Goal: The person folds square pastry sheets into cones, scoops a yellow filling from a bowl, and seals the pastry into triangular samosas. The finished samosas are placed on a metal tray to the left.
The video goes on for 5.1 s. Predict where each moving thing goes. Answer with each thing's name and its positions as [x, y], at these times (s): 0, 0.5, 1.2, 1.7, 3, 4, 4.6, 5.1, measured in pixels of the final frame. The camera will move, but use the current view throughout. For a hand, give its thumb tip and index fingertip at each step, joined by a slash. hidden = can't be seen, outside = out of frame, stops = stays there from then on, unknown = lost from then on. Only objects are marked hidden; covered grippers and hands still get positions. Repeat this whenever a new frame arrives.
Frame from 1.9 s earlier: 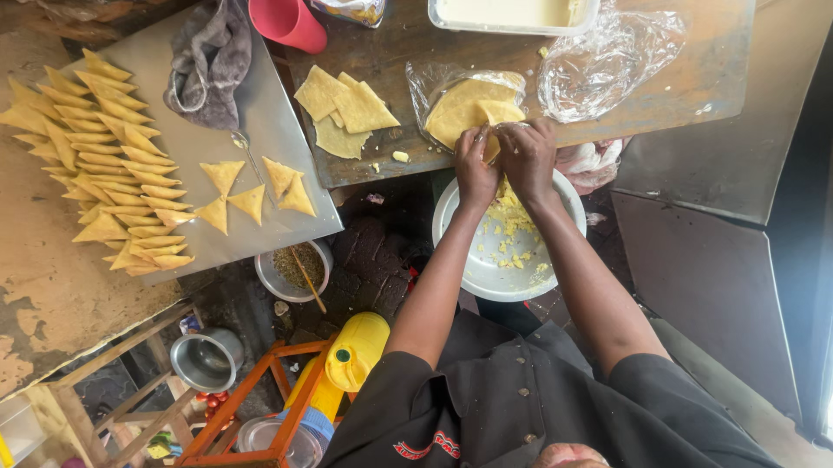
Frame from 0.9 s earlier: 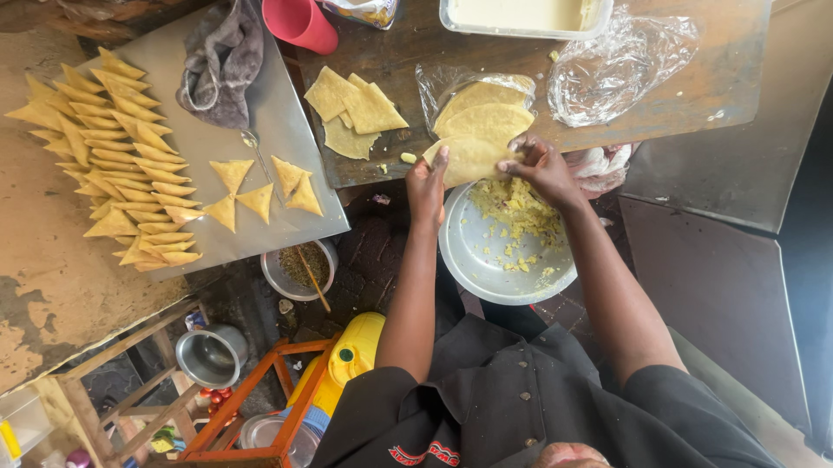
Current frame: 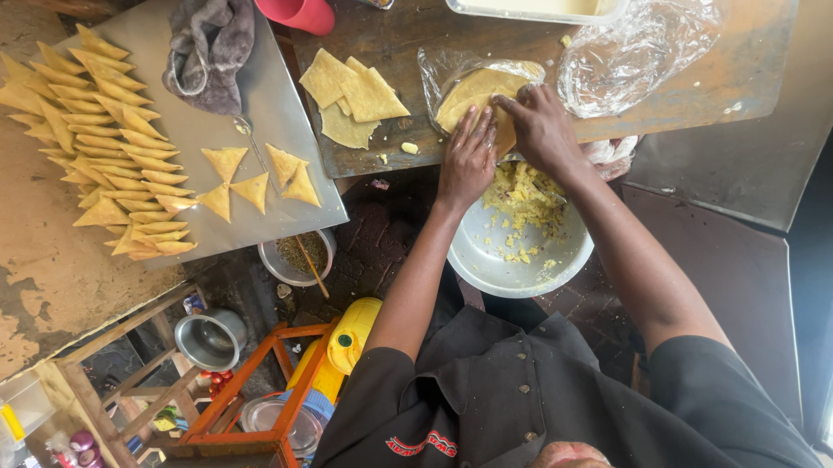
yellow pastry sheet: [502, 124] [512, 115] [502, 122] [502, 124] [515, 126] [512, 120] [518, 117] [454, 153]
left hand: [494, 146]/[495, 123] [505, 147]/[496, 114] [475, 141]/[487, 132] [467, 135]/[479, 136] [493, 115]/[493, 103] [503, 94]/[493, 91] [509, 130]/[507, 97] [437, 135]/[441, 125]

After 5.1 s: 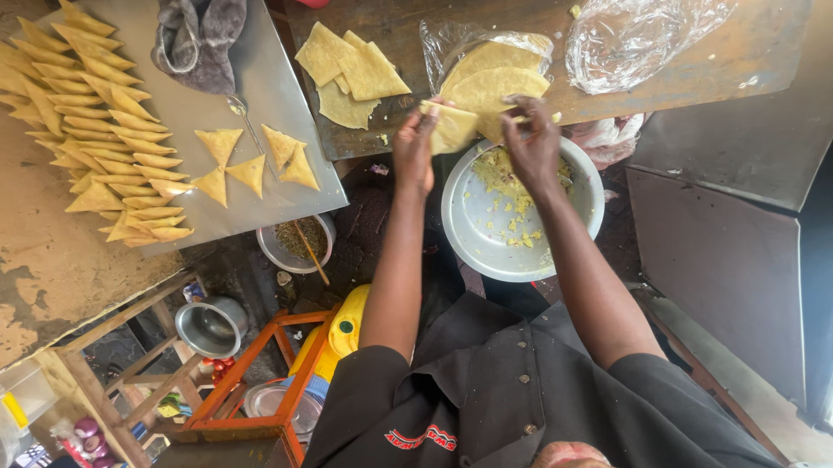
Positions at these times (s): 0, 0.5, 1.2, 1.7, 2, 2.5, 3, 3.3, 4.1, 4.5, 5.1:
yellow pastry sheet: [450, 127] [341, 58] stops
yellow pastry sheet: [492, 94] [495, 99] [495, 94] [495, 93] [447, 111] [480, 159] [505, 101] [507, 107] [515, 91] [516, 89] [505, 101]
left hand: [433, 109]/[437, 98] [422, 105]/[426, 95] [518, 120]/[510, 101] [492, 104]/[493, 98] [411, 118]/[420, 114] [457, 139]/[459, 129] [477, 116]/[489, 96] [479, 133]/[500, 113] [502, 120]/[502, 109] [498, 111]/[498, 104] [469, 124]/[491, 100]
right hand: [509, 118]/[513, 102] [545, 90]/[548, 79] [529, 105]/[527, 96] [526, 103]/[529, 90] [540, 89]/[543, 80] [489, 169]/[496, 146] [533, 100]/[528, 82] [528, 102]/[502, 80] outside outside [527, 95]/[510, 69]

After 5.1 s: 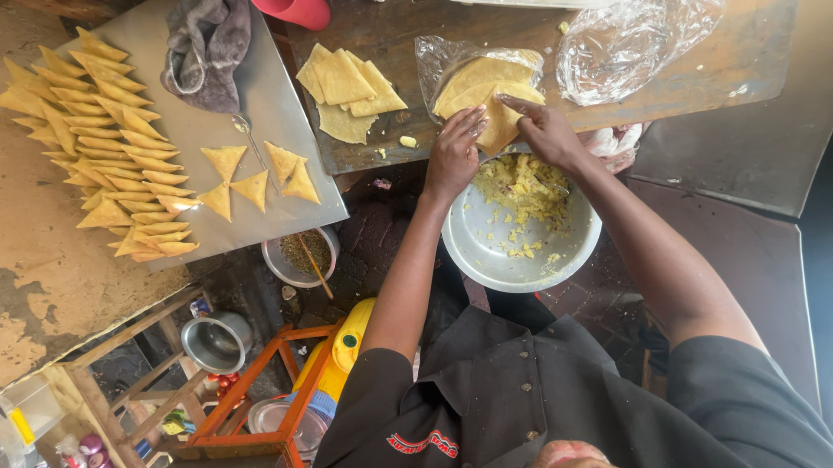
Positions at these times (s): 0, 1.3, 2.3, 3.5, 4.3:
yellow pastry sheet: [501, 118] [508, 113] [504, 112] [499, 114] [363, 95]
left hand: [467, 141]/[487, 118] [471, 127]/[479, 127] [501, 72]/[485, 92] [484, 120]/[489, 92] [382, 109]/[357, 81]
right hand: [523, 112]/[505, 88] [513, 149]/[498, 118] [519, 128]/[525, 116] [502, 133]/[516, 132] [538, 109]/[547, 97]

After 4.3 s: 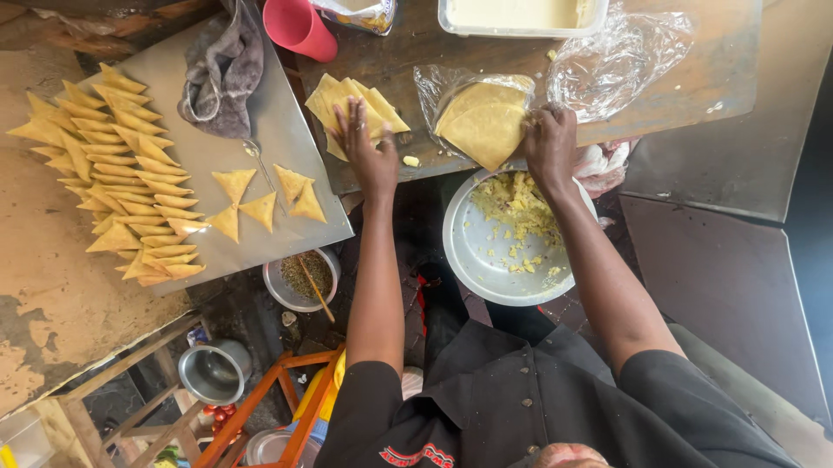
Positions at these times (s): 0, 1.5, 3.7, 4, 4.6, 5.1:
yellow pastry sheet: [485, 131] [464, 169] [500, 132] [495, 138] [495, 135] [504, 130]
left hand: [383, 127]/[359, 102] [439, 163]/[440, 155] [468, 158]/[486, 159] [462, 149]/[480, 149] [465, 145]/[477, 144] [464, 148]/[477, 151]
right hand: [532, 125]/[539, 113] [495, 159]/[500, 149] [528, 23]/[510, 30] [518, 119]/[498, 114] [521, 130]/[490, 114] [515, 172]/[495, 153]

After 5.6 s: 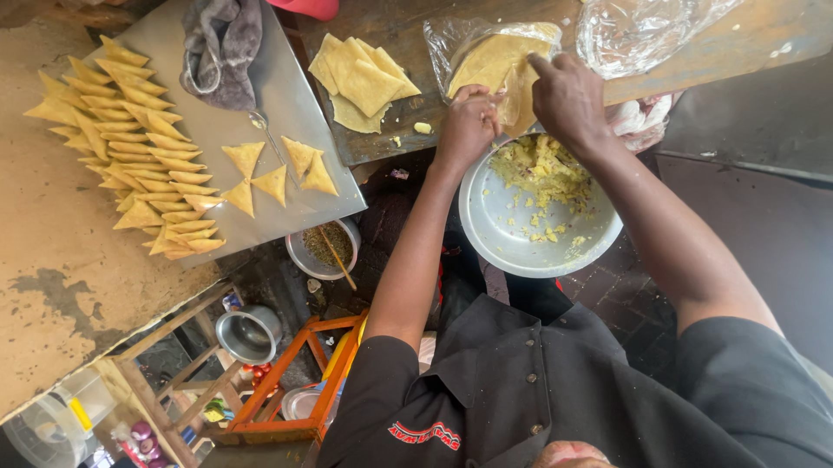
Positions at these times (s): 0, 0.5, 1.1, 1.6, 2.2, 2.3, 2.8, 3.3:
yellow pastry sheet: [518, 97] [525, 97] [515, 90] [480, 124] [358, 82] stops
yellow pastry sheet: hidden hidden hidden [509, 69] [494, 94] [495, 97] [492, 85] [501, 90]
left hand: [485, 113]/[501, 109] [502, 84]/[503, 75] [506, 63]/[497, 65] [463, 98]/[470, 88] [440, 110]/[444, 99] [464, 120]/[468, 110] [524, 99]/[520, 95] [497, 97]/[501, 96]
right hand: [547, 78]/[533, 55] [545, 96]/[545, 86] [518, 127]/[524, 102] [489, 116]/[497, 95] [537, 85]/[544, 85] [528, 95]/[535, 97] [553, 111]/[536, 94] [536, 97]/[539, 88]

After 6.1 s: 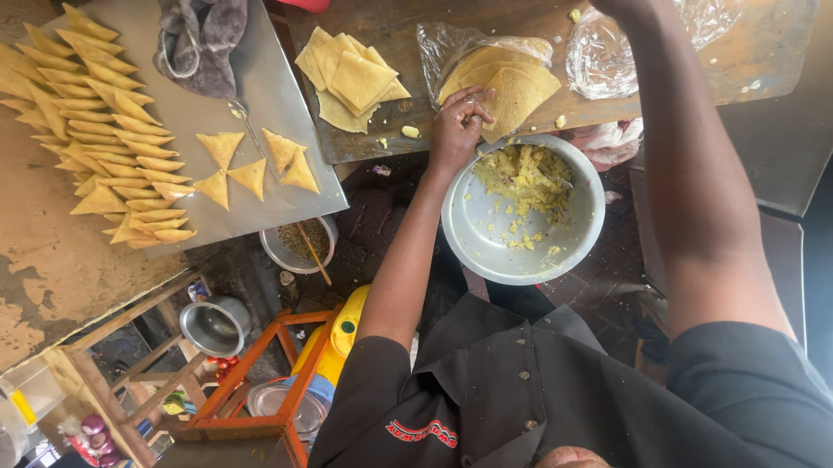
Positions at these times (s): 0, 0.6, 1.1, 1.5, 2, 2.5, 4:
left hand: [477, 116]/[493, 115] [463, 116]/[485, 100] [466, 111]/[486, 108] [463, 111]/[475, 117] [494, 102]/[500, 80] [498, 79]/[494, 71] [499, 94]/[482, 66]

